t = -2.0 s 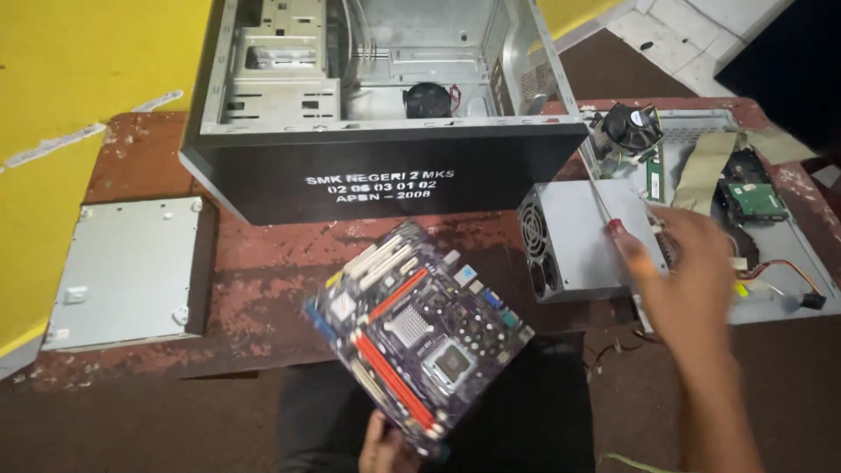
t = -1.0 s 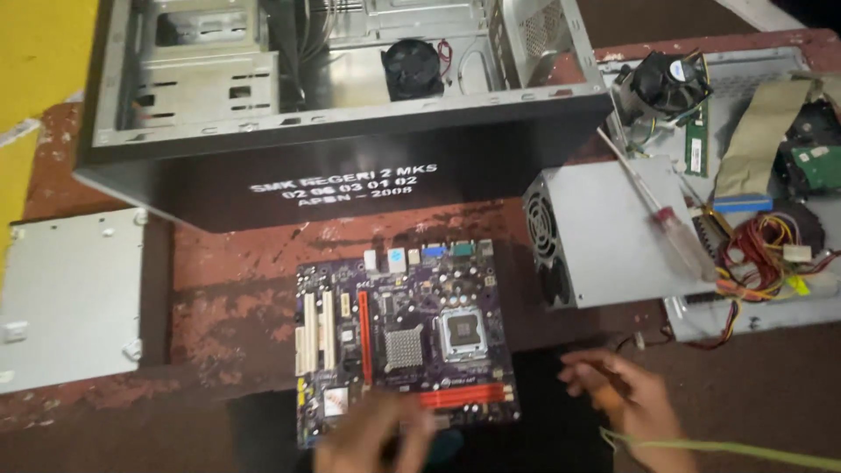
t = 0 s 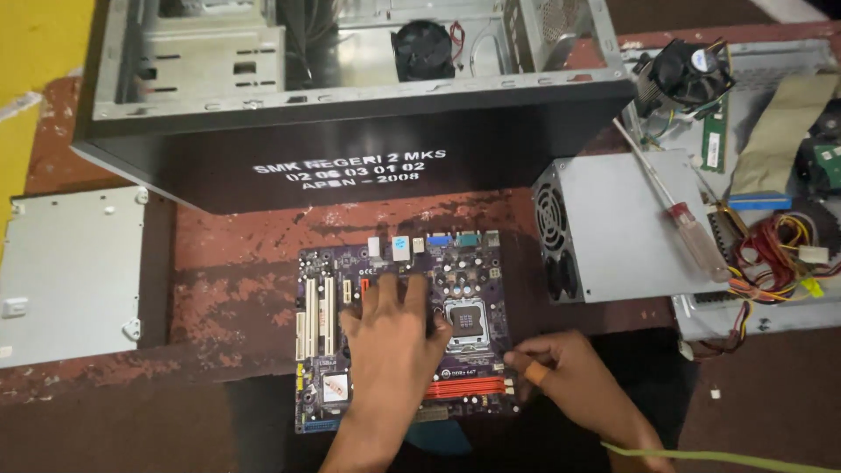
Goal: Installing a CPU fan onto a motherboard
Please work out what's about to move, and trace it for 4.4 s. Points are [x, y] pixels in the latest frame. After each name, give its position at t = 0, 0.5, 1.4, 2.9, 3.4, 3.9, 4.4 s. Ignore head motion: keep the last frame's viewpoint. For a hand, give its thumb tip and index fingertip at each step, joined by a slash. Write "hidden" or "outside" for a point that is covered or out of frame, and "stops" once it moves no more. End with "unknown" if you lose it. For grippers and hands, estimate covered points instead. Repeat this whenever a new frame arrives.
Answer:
purple motherboard: [405, 331] [401, 323] [402, 326] [410, 297] [419, 335] [407, 333] [389, 344]
square silver CPU chip: hidden hidden hidden [686, 169] [651, 230] [600, 319] [464, 321]
left hand: [435, 322]/[415, 286] [435, 317]/[430, 304] [439, 333]/[432, 307] [450, 351]/[451, 330] [461, 289]/[463, 284] [458, 286]/[454, 289] [447, 289]/[435, 304]
right hand: [504, 357]/[518, 383] [501, 353]/[516, 383] [504, 351]/[519, 382] [690, 188]/[693, 167] [690, 196]/[679, 170] [621, 337]/[624, 297] [474, 343]/[486, 312]

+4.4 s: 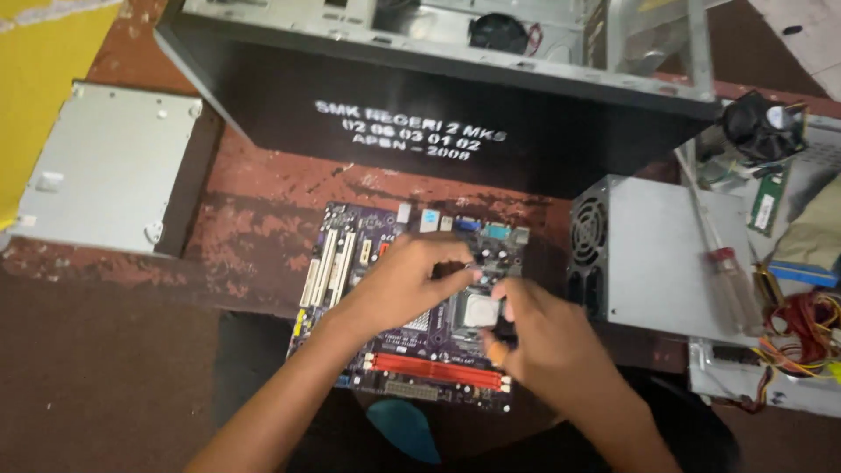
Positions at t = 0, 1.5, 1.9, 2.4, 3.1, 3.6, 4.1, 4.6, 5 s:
left hand: [477, 272]/[461, 283] [453, 337]/[440, 339] [440, 308]/[449, 316] [469, 330]/[445, 279] [459, 322]/[447, 285] [461, 330]/[455, 288] [446, 344]/[441, 298] [258, 254]/[270, 247] [295, 260]/[296, 246]
right hand: [485, 337]/[505, 309] [488, 348]/[477, 331] [485, 351]/[474, 331] [485, 351]/[479, 338] [488, 354]/[479, 336] [491, 351]/[478, 332] [811, 259]/[802, 255] [743, 237]/[737, 216] [666, 258]/[667, 240]

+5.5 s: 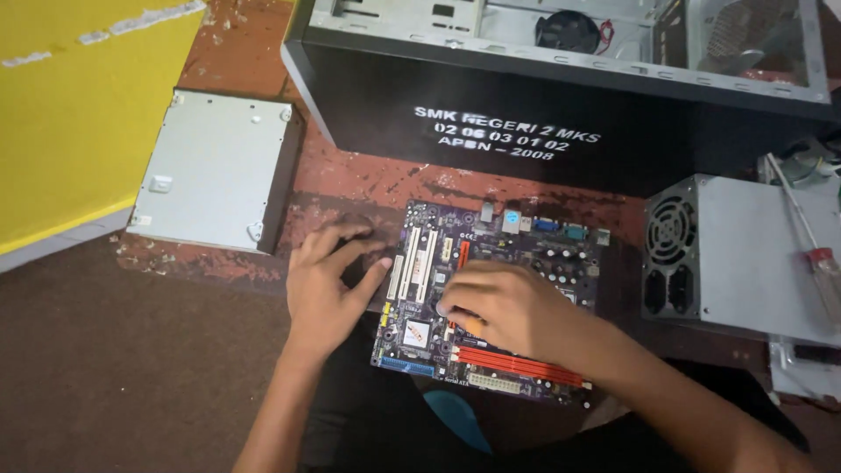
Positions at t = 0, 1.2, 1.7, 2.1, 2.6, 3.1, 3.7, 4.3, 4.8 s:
green RAM stick: outside outside outside outside outside outside outside outside [587, 379]
left hand: [388, 263]/[383, 250] [390, 267]/[383, 253] [406, 286]/[388, 254] [419, 302]/[391, 242] [427, 317]/[436, 306] [421, 327]/[432, 317] [434, 324]/[444, 310] [442, 328]/[457, 302] [518, 361]/[532, 347]
right hand: [450, 317]/[440, 311] [457, 325]/[453, 321] [455, 324]/[450, 318] [476, 315]/[451, 303] outside outside [820, 211]/outside outside [613, 392]/[604, 397]

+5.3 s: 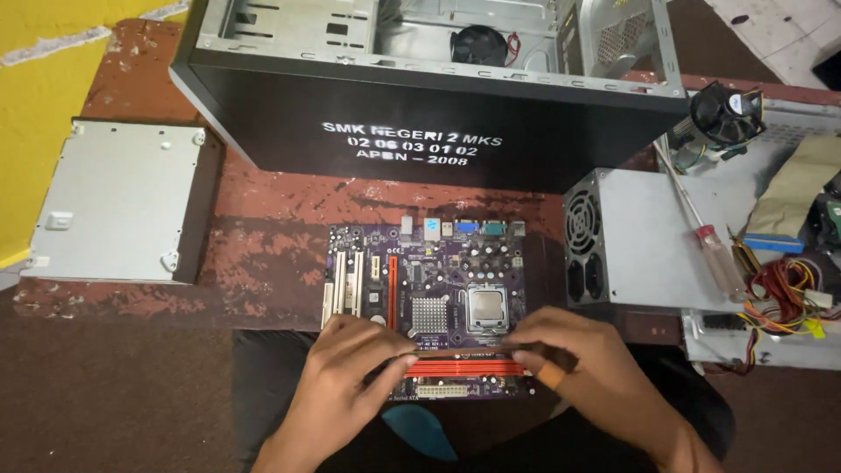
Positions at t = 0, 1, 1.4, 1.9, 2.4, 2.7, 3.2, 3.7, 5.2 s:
purple motherboard: [427, 313] [427, 313] [427, 313] [427, 313] [429, 302] [431, 296] [435, 264] [435, 263] [431, 268]
green RAM stick: [463, 351] [458, 355] [501, 341] [473, 354] [466, 352] [463, 348] [464, 314] [465, 312] [465, 320]
left hand: [413, 359]/[415, 353] [393, 361]/[410, 347] [398, 361]/[409, 347] [390, 361]/[410, 357] [415, 400]/[425, 336] [403, 383]/[423, 335] [411, 344]/[420, 304] [416, 343]/[419, 305] [406, 351]/[378, 301]
right hand: [517, 357]/[502, 348] [518, 360]/[508, 353] [548, 350]/[544, 347] [549, 353]/[545, 350] [517, 357]/[513, 352] [516, 359]/[510, 353] [509, 321]/[505, 314] [516, 317]/[510, 312] [546, 331]/[552, 318]

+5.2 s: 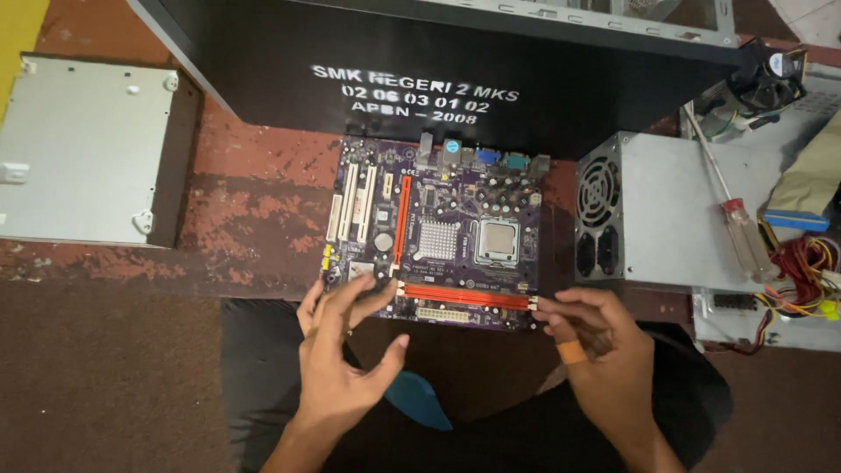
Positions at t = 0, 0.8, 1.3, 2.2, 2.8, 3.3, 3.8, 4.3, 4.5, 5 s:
CPU fan with heatsink: [762, 81] [762, 81] [762, 81] [766, 86] outside [519, 454] [501, 416] [497, 403] [492, 406] [495, 429]
left hand: [404, 335]/[375, 281] [425, 331]/[417, 285] [413, 336]/[397, 293] [280, 288]/[288, 263] [434, 362]/[411, 288] outside/[522, 406] [502, 466]/[506, 372] [499, 453]/[508, 365] [496, 447]/[505, 366] [496, 442]/[494, 356]
right hand: [553, 315]/[559, 301] [528, 296]/[527, 285] [552, 319]/[545, 299] [722, 86]/[786, 29] outside [577, 457]/[548, 368] outside/[523, 441] [534, 437]/[528, 432] [534, 434]/[522, 425] [517, 435]/[496, 386]

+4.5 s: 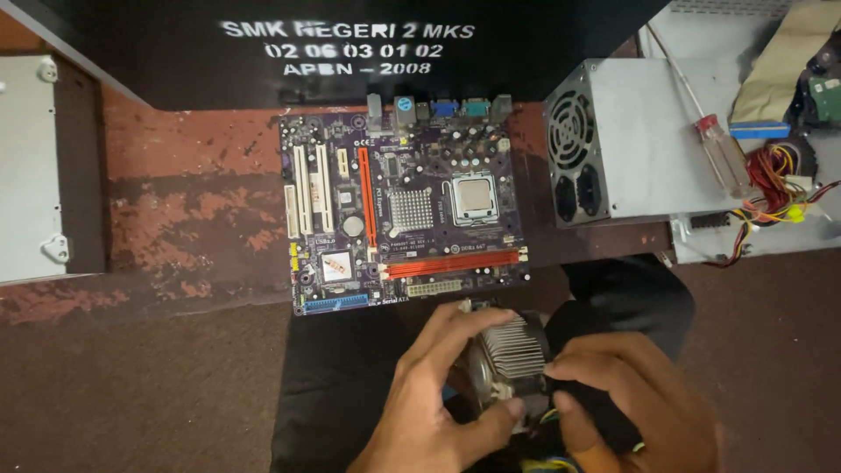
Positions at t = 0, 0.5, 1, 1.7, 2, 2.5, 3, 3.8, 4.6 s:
CPU fan with heatsink: [509, 359] [514, 381] [530, 380] [552, 387] [551, 394] [550, 388] [567, 377] [554, 392] [554, 394]
left hand: [519, 400]/[514, 315] [520, 395]/[500, 307] [517, 400]/[515, 399] [529, 402]/[505, 425] [527, 423]/[506, 436] [513, 403]/[495, 447] [513, 402]/[502, 428] [527, 409]/[493, 432] [526, 420]/[480, 449]
right hand: [558, 378]/[541, 372] [538, 383]/[505, 337] [551, 403]/[522, 361] [562, 418]/[546, 372] [557, 437]/[535, 407] [545, 440]/[521, 406] [555, 416]/[533, 391] [560, 425]/[532, 408] [556, 433]/[524, 411]

